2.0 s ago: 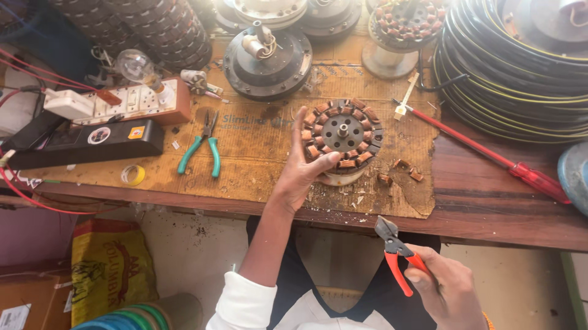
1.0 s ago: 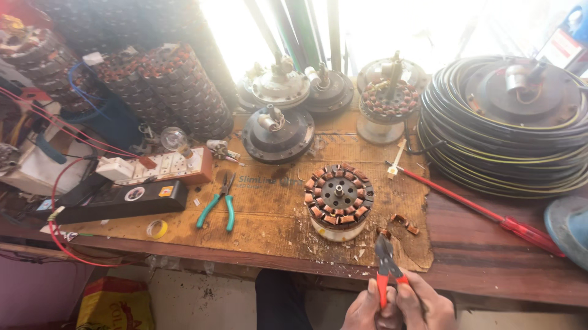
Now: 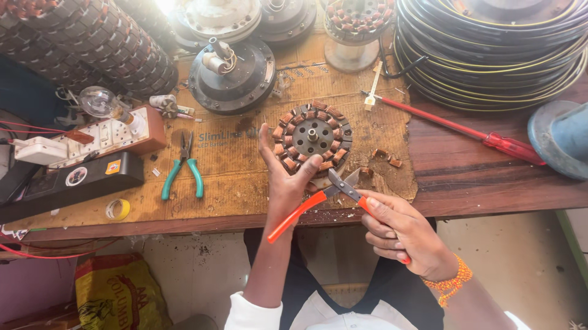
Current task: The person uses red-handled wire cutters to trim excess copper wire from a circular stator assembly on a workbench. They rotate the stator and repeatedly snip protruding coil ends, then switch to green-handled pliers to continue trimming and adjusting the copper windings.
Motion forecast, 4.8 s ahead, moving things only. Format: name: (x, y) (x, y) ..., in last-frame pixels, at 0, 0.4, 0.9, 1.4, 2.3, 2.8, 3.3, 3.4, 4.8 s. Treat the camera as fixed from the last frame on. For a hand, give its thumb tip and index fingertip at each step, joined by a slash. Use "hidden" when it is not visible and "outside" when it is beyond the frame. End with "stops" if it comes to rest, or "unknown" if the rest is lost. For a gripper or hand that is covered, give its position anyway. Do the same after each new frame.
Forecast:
red-handled wire cutters: (335, 194) (332, 196) (333, 194) (344, 189) (349, 212) (345, 214) (346, 209) (347, 209) (373, 211)
left hand: (319, 158)/(266, 126) (322, 164)/(269, 125) (319, 162)/(270, 120) (294, 211)/(295, 203) (297, 242)/(291, 248) (328, 154)/(286, 132) (330, 151)/(282, 126) (329, 151)/(283, 127) (352, 228)/(365, 260)
right hand: (371, 200)/(344, 196) (361, 199)/(347, 188) (366, 199)/(348, 190) (380, 195)/(355, 172) (350, 221)/(331, 238) (339, 234)/(330, 244) (341, 231)/(340, 242) (339, 230)/(344, 242) (390, 221)/(386, 201)

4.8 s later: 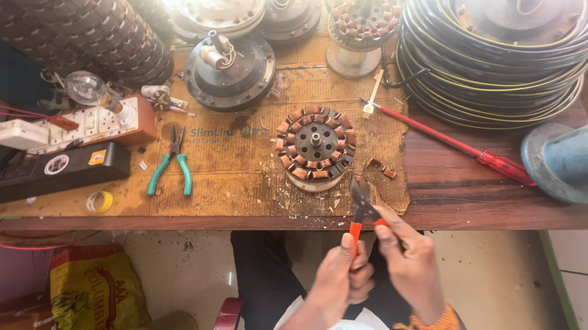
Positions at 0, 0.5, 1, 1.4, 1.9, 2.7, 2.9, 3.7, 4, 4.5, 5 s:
red-handled wire cutters: (364, 218) (331, 208) (323, 205) (325, 208) (332, 206) (337, 212) (335, 214) (337, 219) (372, 226) (458, 156) (462, 164)
green-handled pliers: (173, 161) (173, 161) (173, 161) (173, 161) (173, 161) (173, 161) (173, 161) (173, 161) (173, 161) (173, 161) (184, 164)
circular stator with copper coils: (315, 142) (315, 142) (314, 136) (315, 136) (316, 136) (316, 136) (316, 136) (323, 132) (321, 134) (317, 157) (317, 157)
left hand: (341, 234)/(351, 267) (298, 157)/(254, 129) (318, 162)/(266, 118) (316, 159)/(268, 117) (299, 197)/(280, 178) (318, 273)/(314, 268) (249, 228)/(251, 219) (318, 148)/(278, 124) (319, 147)/(276, 120) (296, 167)/(293, 119) (195, 160)/(170, 156)
right hand: (380, 230)/(377, 209) (364, 219)/(345, 205) (352, 211)/(343, 189) (354, 214)/(346, 182) (368, 209)/(340, 188) (340, 219)/(307, 239) (340, 227)/(312, 239) (324, 232)/(322, 236) (361, 249)/(356, 247) (444, 163)/(459, 143) (502, 180)/(499, 174)

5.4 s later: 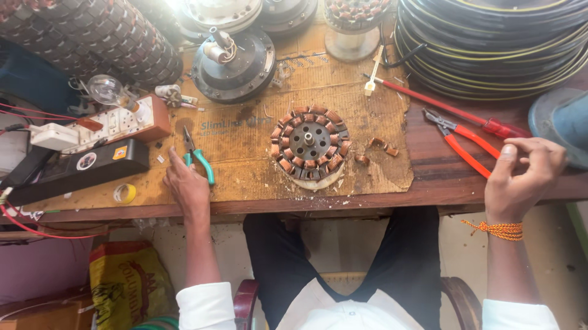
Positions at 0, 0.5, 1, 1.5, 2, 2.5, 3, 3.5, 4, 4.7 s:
green-handled pliers: (196, 156) (326, 231) (395, 203) (381, 187) (356, 184) (369, 190) (373, 181) (368, 178) (370, 209) (418, 168)
copper coil piece: hidden hidden hidden (338, 160) (338, 160) (338, 160) (342, 155) (341, 155) (357, 164) hidden
left hand: (192, 164)/(172, 146) (299, 228)/(298, 219) (320, 188)/(306, 166) (330, 148)/(321, 116) (345, 137)/(344, 95) (346, 125)/(342, 107) (344, 118)/(339, 105) (349, 122)/(343, 106) (344, 115)/(348, 112) (328, 93)/(311, 95)
right hand: (512, 148)/(506, 144) (361, 262)/(333, 225) (392, 220)/(388, 191) (389, 208)/(380, 165) (378, 210)/(353, 158) (398, 214)/(363, 160) (387, 203)/(366, 152) (379, 198)/(363, 157) (376, 207)/(350, 195) (416, 177)/(414, 147)

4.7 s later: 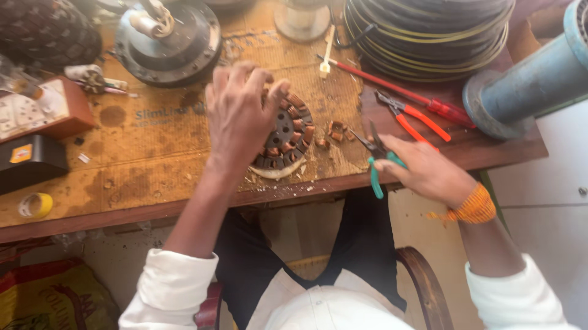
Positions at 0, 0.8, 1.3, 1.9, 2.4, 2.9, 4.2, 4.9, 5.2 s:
green-handled pliers: (379, 158) (343, 164) (336, 144) (344, 148) (368, 172) (361, 139) (346, 160) (340, 157) (340, 157)
circular stator with copper coils: (276, 127) (281, 122) (280, 119) (287, 117) (283, 117) (280, 118) (283, 121) stops
copper coil piece: hidden (311, 137) (310, 132) (318, 134) (344, 136) (335, 127) hidden hidden hidden
left hand: (289, 79)/(268, 81) (288, 81)/(282, 88) (285, 78)/(280, 87) (311, 152)/(301, 74) (309, 159)/(301, 82) (293, 171)/(307, 88) (319, 152)/(306, 87) (316, 157)/(299, 88) (317, 147)/(302, 92)
right hand: (377, 166)/(373, 136) (357, 183)/(332, 138) (388, 176)/(332, 125) (372, 168)/(342, 132) (371, 181)/(348, 171) (363, 152)/(369, 145) (341, 171)/(333, 144) (342, 171)/(330, 141) (339, 170)/(327, 141)

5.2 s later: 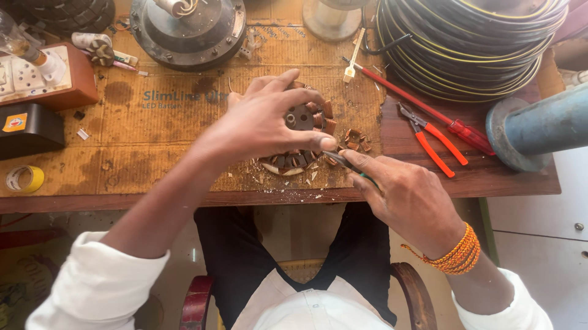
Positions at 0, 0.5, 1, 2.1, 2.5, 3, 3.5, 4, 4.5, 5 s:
green-handled pliers: (355, 170) (363, 171) (360, 178) (388, 167) (373, 172) (362, 168) (364, 168) (389, 168) (387, 173) (381, 172)
copper coil piece: hidden hidden hidden hidden hidden (325, 122) (326, 132) (362, 121) (350, 138) hidden
left hand: (330, 155)/(320, 94) (321, 152)/(312, 103) (311, 174)/(320, 83) (326, 126)/(316, 71) (334, 106)/(316, 92) (327, 147)/(323, 88) (313, 172)/(323, 80) (310, 168)/(320, 76) (319, 152)/(323, 51) (329, 107)/(318, 91)
right hand: (351, 183)/(343, 152) (356, 182)/(354, 137) (358, 194)/(357, 205) (395, 163)/(393, 153) (379, 181)/(371, 154) (358, 180)/(353, 150) (357, 183)/(366, 188) (390, 178)/(378, 190) (386, 165)/(393, 149) (389, 172)/(384, 155)

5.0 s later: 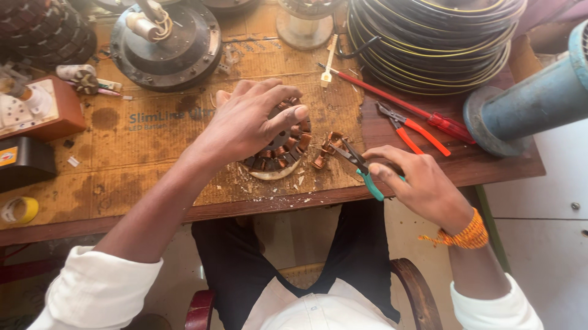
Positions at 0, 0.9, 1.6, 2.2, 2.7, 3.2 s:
green-handled pliers: (367, 170) (361, 145) (358, 184) (378, 150) (349, 172) (327, 160)
circular stator with copper coils: (273, 131) (280, 123) (283, 127) (280, 120) stops
left hand: (306, 112)/(297, 99) (312, 135)/(307, 91) (314, 170)/(326, 93) (312, 159)/(303, 80) (294, 170)/(308, 93) (317, 156)/(311, 100)
right hand: (373, 169)/(368, 153) (352, 159)/(351, 134) (364, 195)/(355, 206) (376, 154)/(386, 134) (361, 172)/(351, 152) (338, 175)/(331, 149)

